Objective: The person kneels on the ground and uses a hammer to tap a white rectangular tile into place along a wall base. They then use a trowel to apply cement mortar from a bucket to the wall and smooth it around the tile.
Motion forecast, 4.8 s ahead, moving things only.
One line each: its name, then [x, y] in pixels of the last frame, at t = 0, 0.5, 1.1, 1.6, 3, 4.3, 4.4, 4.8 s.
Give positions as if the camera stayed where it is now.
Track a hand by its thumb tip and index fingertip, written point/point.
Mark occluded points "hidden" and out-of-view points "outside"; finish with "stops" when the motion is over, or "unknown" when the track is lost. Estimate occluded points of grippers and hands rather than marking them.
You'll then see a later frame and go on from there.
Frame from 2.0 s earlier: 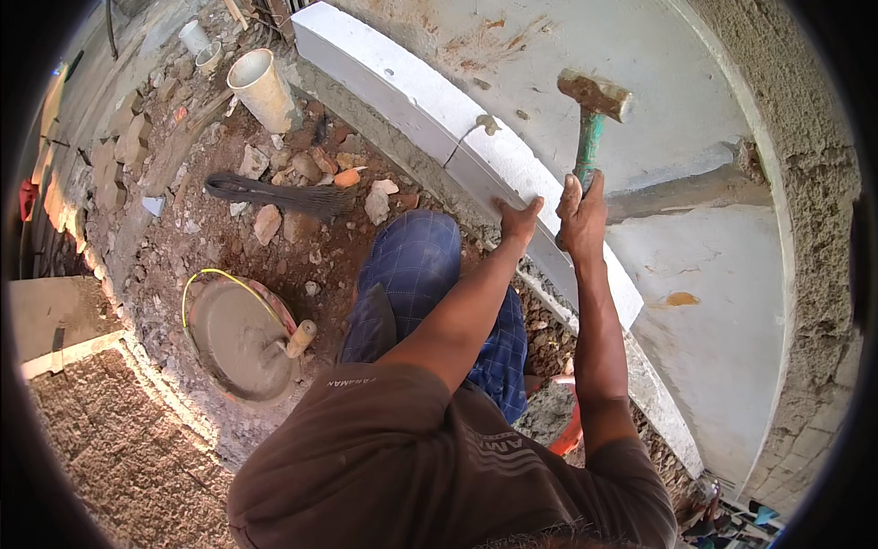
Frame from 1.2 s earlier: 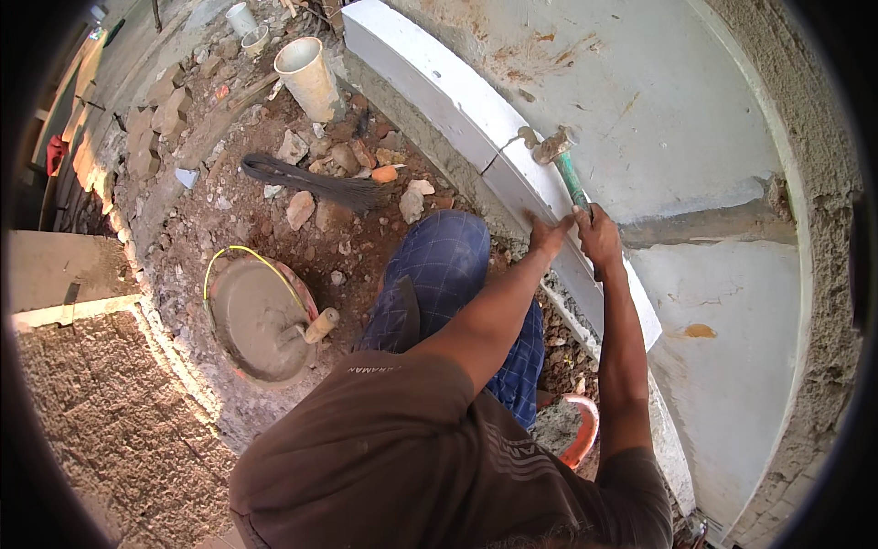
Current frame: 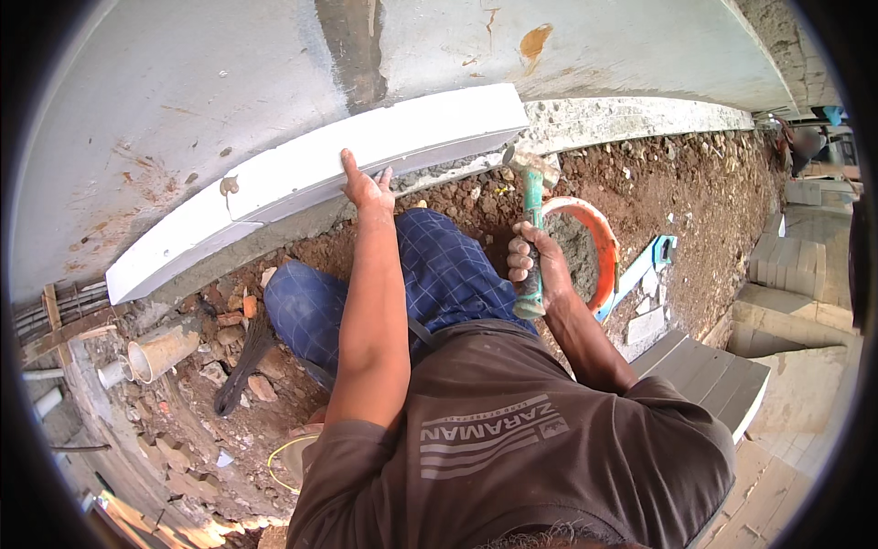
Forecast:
green-handled club hammer: [532, 199] [488, 207] [475, 185] [559, 83] [502, 126] [405, 127] [394, 117] [364, 133]
right hand: [527, 226]/[522, 231] [474, 204]/[474, 205] [467, 182]/[466, 185] [510, 149]/[528, 134] [506, 172]/[522, 171] [429, 169]/[446, 166] [429, 166]/[439, 173] [393, 173]/[411, 162]

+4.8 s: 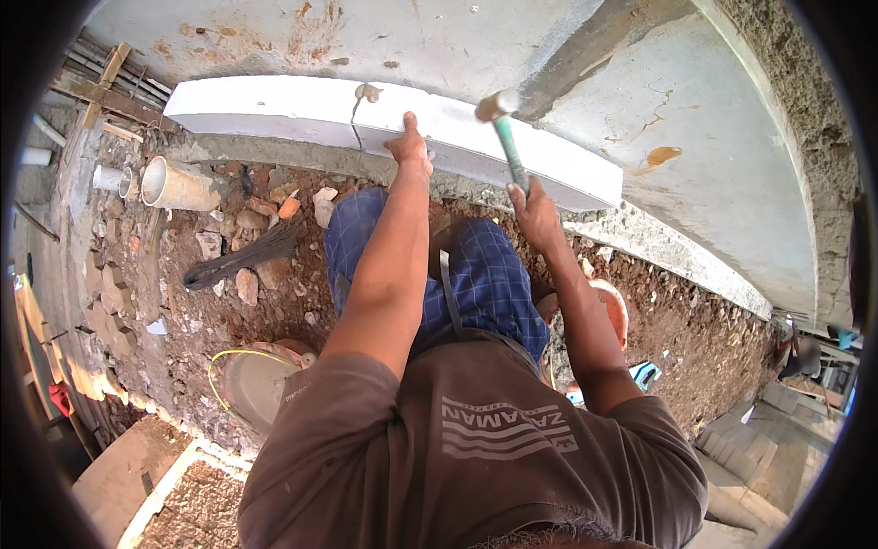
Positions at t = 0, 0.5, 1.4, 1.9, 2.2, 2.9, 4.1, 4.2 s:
green-handled club hammer: [506, 137] [598, 81] [460, 120] [445, 122] [437, 101] [700, 198] [618, 174] [564, 181]
left hand: [408, 113]/[399, 136] [410, 113]/[396, 141] [389, 118]/[377, 145] [389, 114]/[383, 137] [383, 118]/[378, 139] [489, 141]/[450, 166] [485, 143]/[444, 166] [493, 145]/[450, 168]
right hand: [512, 182]/[523, 183] [559, 132]/[552, 119] [477, 162]/[485, 178] [461, 168]/[477, 167] [450, 155]/[466, 157] [655, 222]/[651, 223] [580, 212]/[580, 217] [561, 223]/[568, 228]

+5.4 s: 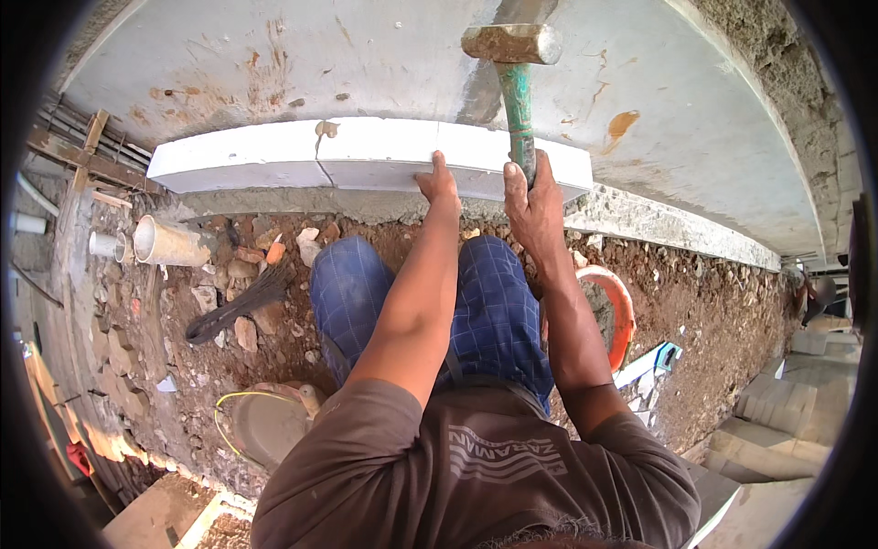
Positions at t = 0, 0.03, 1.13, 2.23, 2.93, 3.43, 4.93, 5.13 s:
green-handled club hammer: [516, 93] [508, 104] [440, 125] [491, 146] [603, 233] [593, 221] [599, 185] [570, 184]
left hand: [435, 150]/[422, 168] [439, 151]/[428, 170] [434, 145]/[426, 160] [438, 144]/[429, 167] [441, 154]/[413, 129] [447, 168]/[447, 128] [448, 174]/[451, 135] [451, 175]/[452, 135]
right hand: [507, 168]/[518, 174] [503, 171]/[517, 174] [467, 161]/[481, 167] [505, 193]/[517, 195] [594, 258]/[587, 268] [585, 232]/[582, 235] [583, 243]/[600, 229] [565, 242]/[579, 227]

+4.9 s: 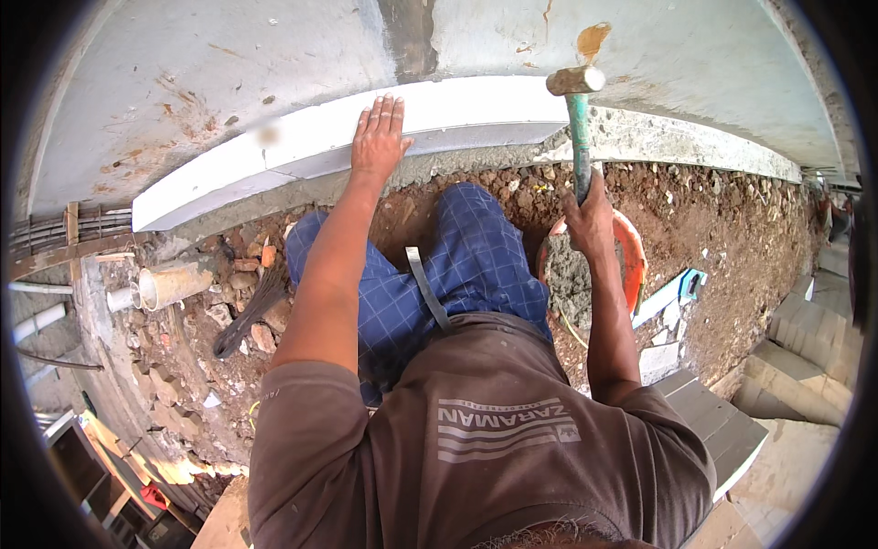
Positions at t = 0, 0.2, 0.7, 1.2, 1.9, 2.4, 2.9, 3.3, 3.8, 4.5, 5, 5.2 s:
green-handled club hammer: [578, 121] [543, 123] [522, 118] [442, 103] [381, 136] [503, 176] [550, 107] [555, 88] [531, 102] [489, 112] [543, 151] [606, 174]
left hand: [409, 140]/[399, 100] [412, 141]/[400, 100] [413, 140]/[399, 100] [338, 129]/[311, 111] [335, 130]/[303, 114] [377, 122]/[322, 102] [444, 128]/[427, 87] [437, 126]/[420, 87] unknown
right hand: [569, 191]/[588, 170] [550, 191]/[564, 170] [535, 188]/[547, 166] [473, 178]/[481, 144] [422, 206]/[424, 170] [508, 245]/[512, 225] [544, 168]/[562, 148] [544, 164]/[564, 145] [529, 176]/[544, 160] [507, 181]/[519, 160] [539, 218]/[538, 209] [599, 192]/[590, 191]

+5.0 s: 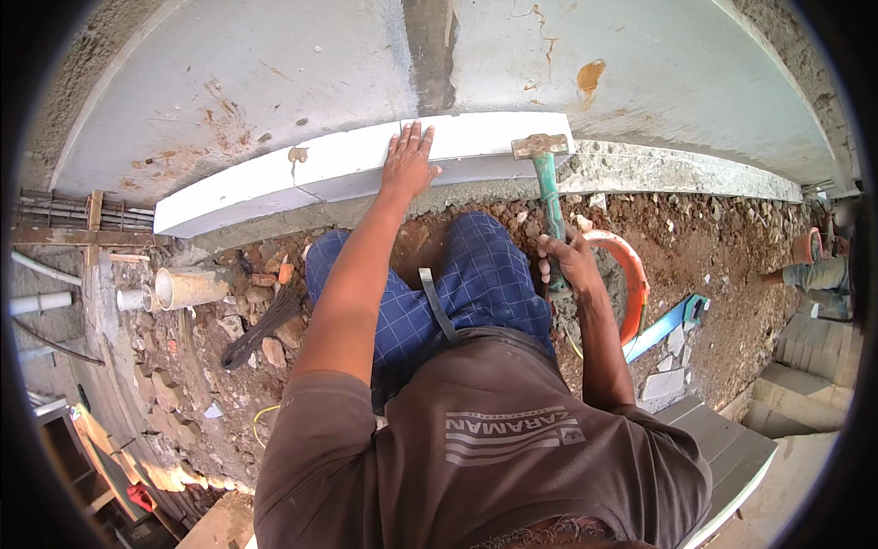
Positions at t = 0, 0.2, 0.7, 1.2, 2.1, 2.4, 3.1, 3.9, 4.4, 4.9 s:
green-handled club hammer: [546, 178] [606, 199] [588, 176] [596, 171] [581, 174] [582, 177] [539, 199] [336, 160] [531, 162] [570, 152]
left hand: [436, 169]/[430, 128] [407, 172]/[408, 133] [411, 175]/[406, 135] [392, 169]/[403, 135] unknown
right hand: [544, 239]/[543, 232] [599, 216]/[592, 216] [591, 194]/[580, 194] [590, 190]/[581, 189] [583, 196]/[576, 194] [580, 197]/[575, 198] [545, 260]/[548, 250] [379, 206]/[378, 175] [529, 232]/[545, 204] [553, 208]/[563, 195]

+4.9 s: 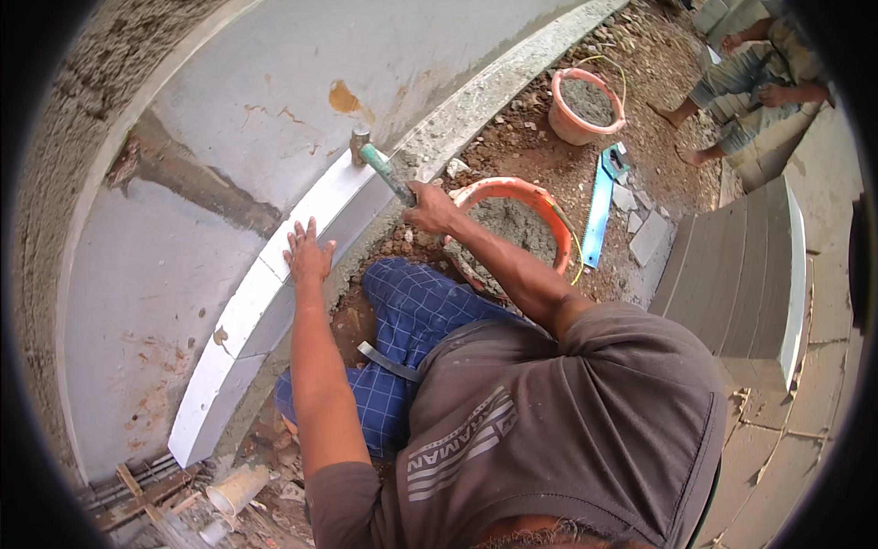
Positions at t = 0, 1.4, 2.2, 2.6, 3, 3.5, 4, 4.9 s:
green-handled club hammer: [380, 165] [600, 301] [604, 303] [604, 303] [604, 303] [604, 303] hidden hidden
steel claw hammer: hidden hidden [603, 374] [590, 363] [581, 310] [391, 140] [369, 151] [340, 209]
left hand: [332, 245]/[310, 218] [305, 252]/[285, 219] [326, 257]/[301, 220] [332, 247]/[308, 222] [330, 209]/[306, 194] [324, 217]/[301, 205] [322, 219]/[300, 208] [319, 219]/[291, 206]
right hand: [405, 215]/[407, 198] [591, 322]/[594, 311] [595, 393]/[596, 404] [601, 367]/[595, 371] [599, 339]/[593, 326] [429, 189]/[424, 174] [397, 180]/[405, 175] [378, 227]/[381, 210]

